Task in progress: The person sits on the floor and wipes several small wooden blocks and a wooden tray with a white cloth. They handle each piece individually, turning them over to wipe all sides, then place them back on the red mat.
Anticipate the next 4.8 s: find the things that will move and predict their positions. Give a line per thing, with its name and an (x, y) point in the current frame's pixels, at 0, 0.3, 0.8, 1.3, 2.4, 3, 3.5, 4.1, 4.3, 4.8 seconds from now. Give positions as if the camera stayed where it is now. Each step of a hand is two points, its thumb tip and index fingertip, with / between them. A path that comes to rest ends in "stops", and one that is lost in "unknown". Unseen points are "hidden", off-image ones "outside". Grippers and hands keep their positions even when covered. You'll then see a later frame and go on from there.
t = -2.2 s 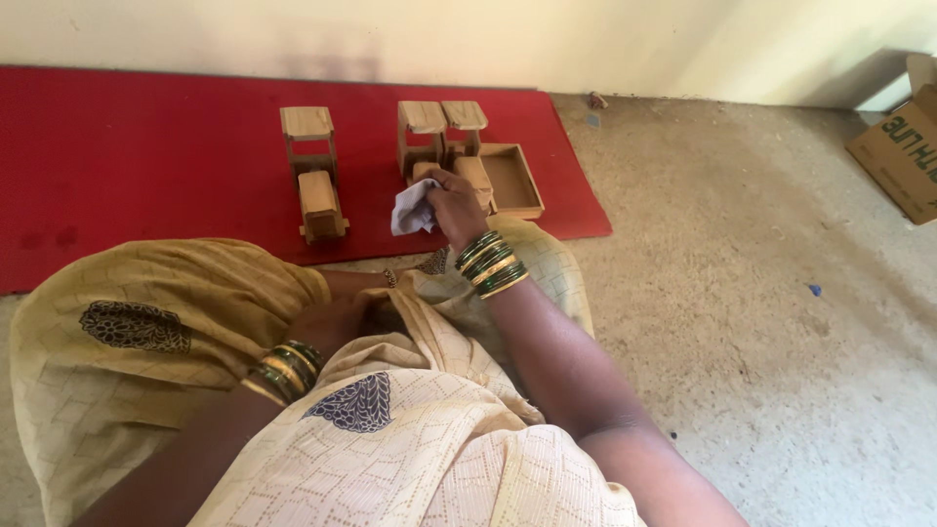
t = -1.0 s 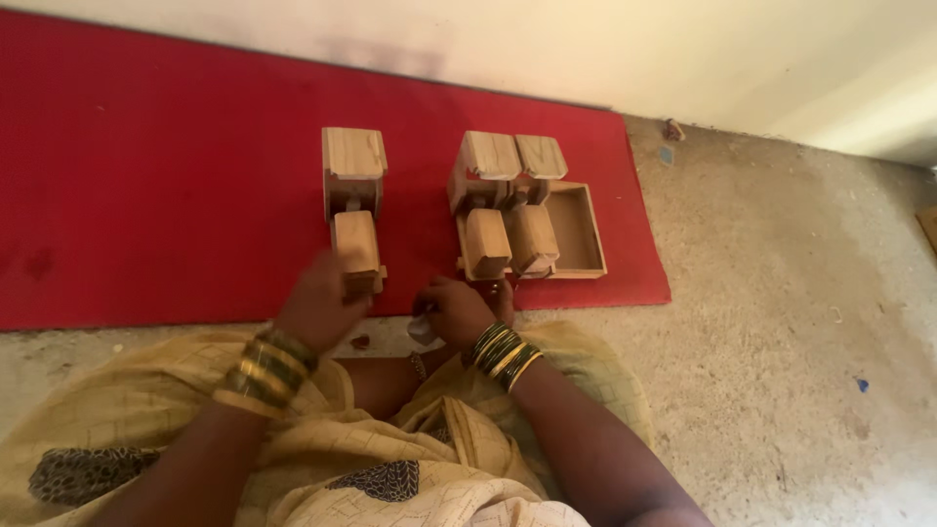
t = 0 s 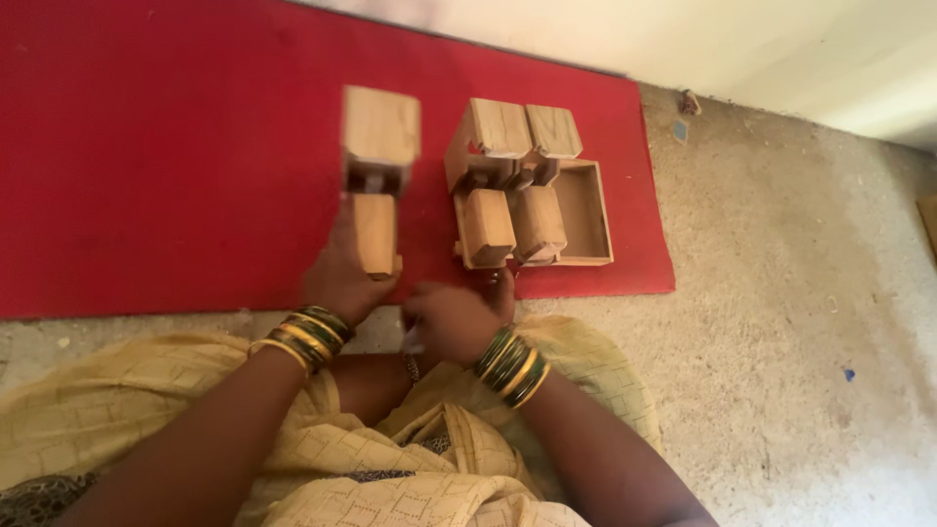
white cloth: (413, 341) (441, 243) (438, 235) (435, 228) hidden (410, 239) (357, 216) (336, 246) (343, 191) (353, 189)
wooden toy truck: (376, 183) (398, 199) (399, 198) (405, 199) (413, 188) (406, 192) (396, 198) (381, 197) (374, 197) (363, 197)
left hand: (396, 270)/(338, 195) (410, 293)/(367, 204) (393, 312)/(363, 236) (406, 304)/(360, 232) (375, 247)/(363, 224) (414, 221)/(403, 218) (356, 227)/(357, 206) (341, 253)/(333, 238) (348, 202)/(340, 190) (378, 213)/(369, 185)
right hand: (412, 346)/(415, 333) (455, 246)/(449, 235) (399, 227)/(385, 211) (439, 228)/(442, 214) (421, 310)/(406, 300) (426, 254)/(419, 233) (392, 262)/(397, 211) (376, 265)/(380, 215) (369, 267)/(372, 214) (352, 282)/(368, 240)

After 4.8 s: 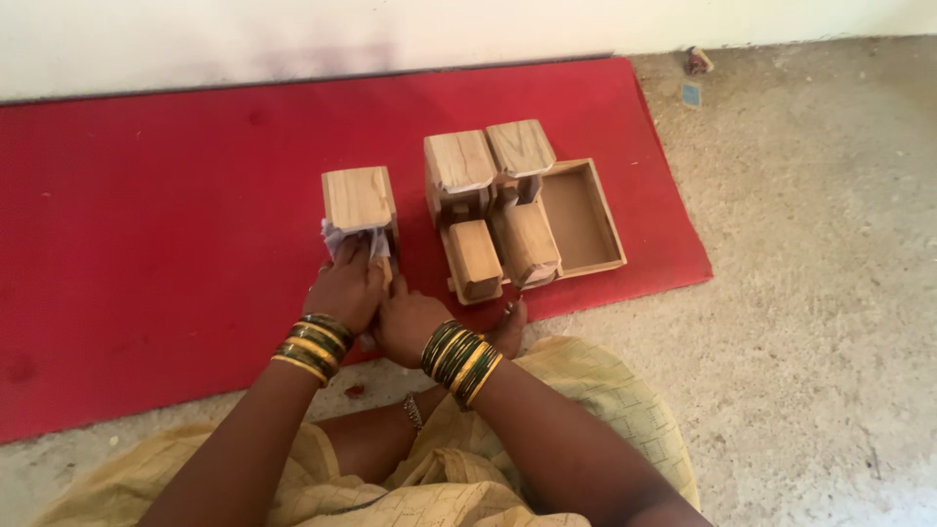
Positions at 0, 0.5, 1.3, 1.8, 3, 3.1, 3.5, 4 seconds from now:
white cloth: (354, 240) (375, 242) (362, 235) (372, 240) (327, 141) (309, 146) (329, 244) (324, 240)
left hand: (381, 258)/(370, 231) (385, 255)/(363, 233) (383, 252)/(356, 249) (394, 268)/(371, 215) (372, 215)/(316, 165) (366, 221)/(302, 184) (350, 280)/(343, 259) (369, 270)/(351, 230)
right hand: (367, 330)/(379, 285) (369, 322)/(379, 308) (357, 328)/(373, 295) (359, 329)/(366, 300) (349, 331)/(347, 270) (344, 331)/(344, 270) (351, 326)/(356, 276) (348, 326)/(370, 293)

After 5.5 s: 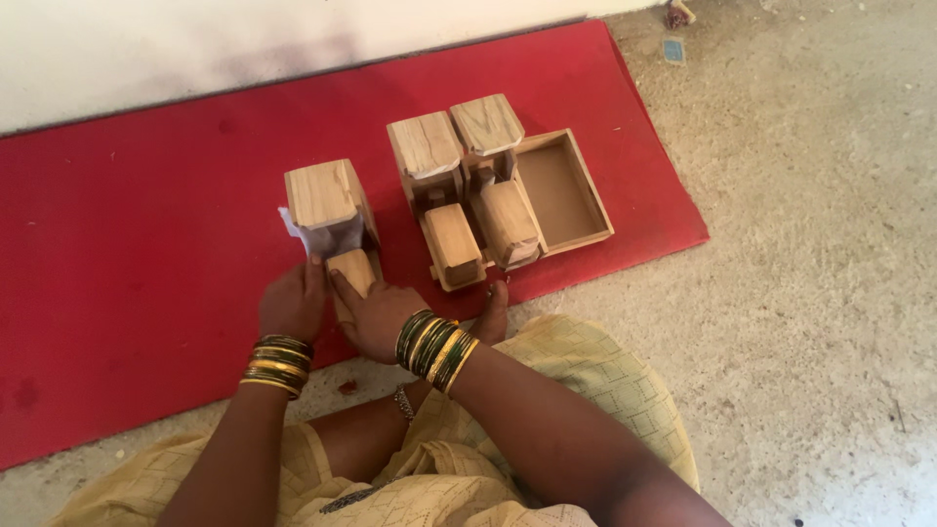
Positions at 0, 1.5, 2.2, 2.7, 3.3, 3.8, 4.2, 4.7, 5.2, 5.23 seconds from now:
white cloth: (321, 236) (338, 242) (332, 251) (354, 257) (384, 266) (377, 265) (390, 273) (384, 296) (391, 265) (395, 253)
left hand: (317, 259)/(320, 278) (314, 258)/(333, 239) (305, 259)/(327, 255) (347, 331)/(342, 329) (332, 303)/(316, 285) (391, 315)/(335, 262) (383, 314)/(326, 267) (368, 292)/(310, 262) (360, 290)/(323, 264) (349, 290)/(321, 267)
right hand: (344, 325)/(339, 268) (341, 322)/(337, 271) (342, 326)/(335, 270) (369, 284)/(368, 250) (392, 258)/(391, 257) (393, 277)/(376, 252) (401, 298)/(413, 277) (400, 309)/(400, 304) (393, 275)/(396, 257) (394, 267)/(397, 249)

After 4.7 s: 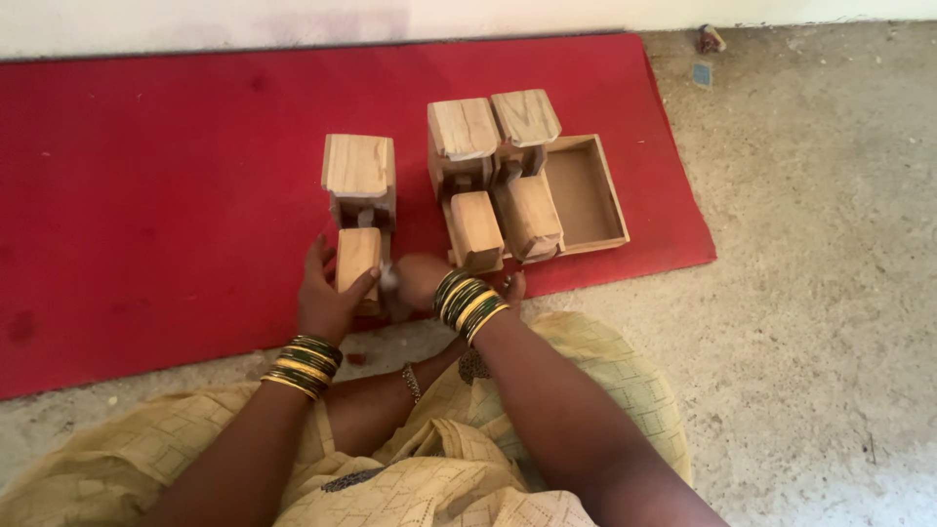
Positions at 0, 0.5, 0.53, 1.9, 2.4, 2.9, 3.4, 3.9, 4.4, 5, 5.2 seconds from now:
white cloth: (388, 278) (402, 247) (408, 235) (407, 209) (397, 193) (397, 202) (358, 209) (344, 249) (390, 243) (401, 222) (404, 215)
wooden toy truck: (360, 218) (348, 223) (344, 223) (359, 255) (351, 251) (362, 250) (354, 260) (333, 263) (344, 264) (363, 271) (383, 279)
left hand: (376, 271)/(319, 234) (367, 268)/(331, 237) (356, 267)/(328, 240) (375, 297)/(335, 258) (345, 290)/(334, 256) (333, 240)/(310, 196) (305, 248)/(306, 214) (266, 252)/(265, 214) (277, 258)/(275, 219) (307, 263)/(306, 225) (331, 273)/(323, 231)
right hand: (403, 292)/(403, 288) (403, 257)/(407, 240) (405, 249)/(409, 231) (415, 212)/(416, 193) (402, 203)/(395, 202) (401, 201)/(412, 184) (377, 216)/(376, 189) (365, 255)/(358, 234) (402, 225)/(401, 212) (419, 287)/(418, 286) (414, 204)/(403, 208)

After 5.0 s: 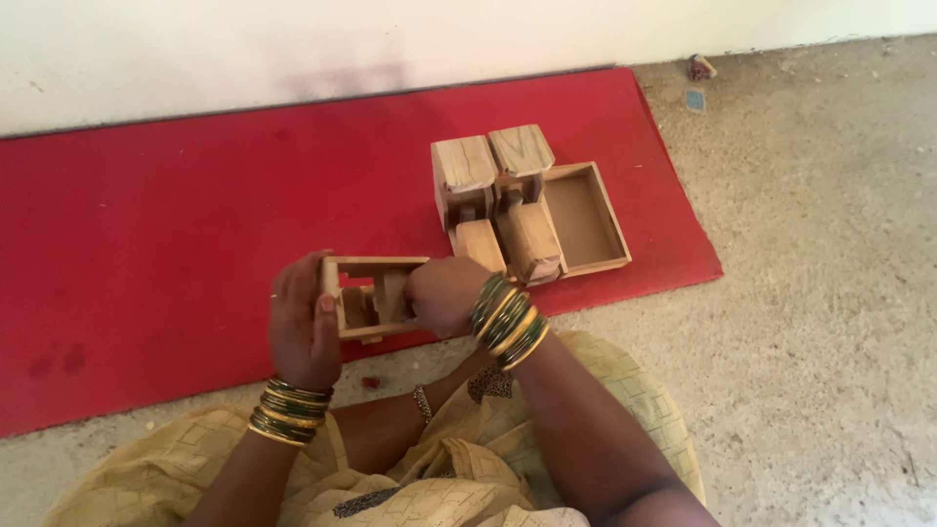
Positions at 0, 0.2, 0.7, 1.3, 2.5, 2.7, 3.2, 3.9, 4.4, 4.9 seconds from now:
white cloth: (409, 251) (412, 243) (435, 329) (419, 285) (411, 280) (391, 301) (371, 316) (384, 309) (365, 266) (375, 263)
wooden toy truck: (375, 297) (393, 304) (335, 304) (349, 318) (317, 323) (310, 320) (312, 325) (318, 324) (337, 327) (338, 329)
left hand: (323, 292)/(323, 257) (345, 300)/(338, 262) (269, 306)/(263, 260) (296, 327)/(291, 260) (255, 296)/(256, 268) (256, 289)/(252, 271) (262, 291)/(257, 268) (265, 295)/(263, 272) (284, 309)/(289, 270) (282, 306)/(290, 269)
right hand: (429, 312)/(428, 311) (420, 233)/(411, 237) (418, 303)/(414, 305) (425, 273)/(425, 257) (417, 291)/(417, 280) (406, 310)/(400, 292) (387, 312)/(364, 302) (397, 297)/(383, 291) (369, 276)/(357, 251) (394, 279)/(382, 256)

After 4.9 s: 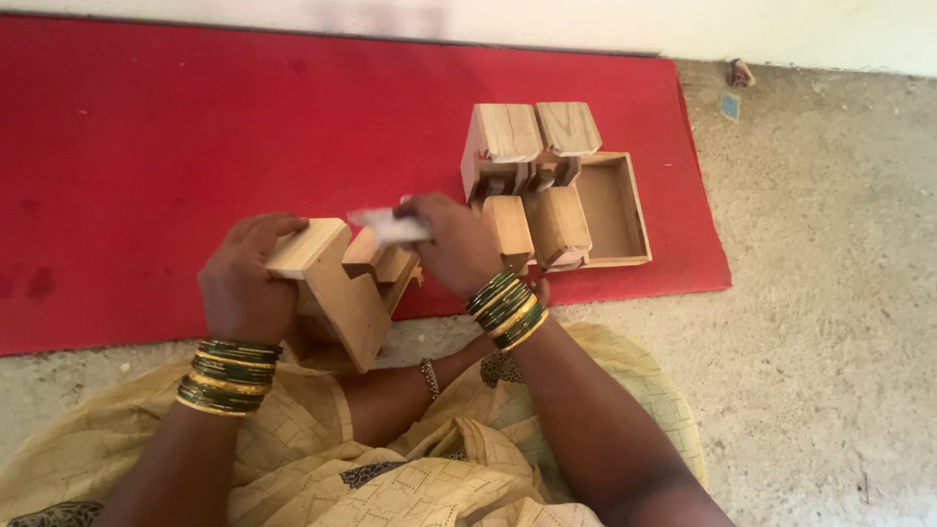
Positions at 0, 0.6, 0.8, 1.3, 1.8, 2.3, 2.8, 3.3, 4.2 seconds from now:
white cloth: (389, 225) (397, 250) (399, 234) (415, 220) (403, 224) (423, 221) (414, 253) (440, 198) (341, 283)
wooden toy truck: (343, 290) (338, 281) (361, 283) (322, 263) (319, 252) (312, 240) (334, 233) stops
left hand: (285, 257)/(299, 218) (304, 264)/(284, 217) (344, 286)/(314, 225) (263, 246)/(276, 247) (264, 240)/(275, 246) (251, 236)/(269, 244) (247, 242)/(273, 242) (351, 273)/(343, 224) (311, 292)/(314, 268)
right hand: (408, 245)/(397, 218) (405, 256)/(397, 248) (417, 229)/(406, 215) (421, 233)/(417, 217) (407, 248)/(403, 208) (427, 247)/(429, 219) (413, 263)/(417, 265) (463, 202)/(445, 201) (334, 356)/(317, 270)

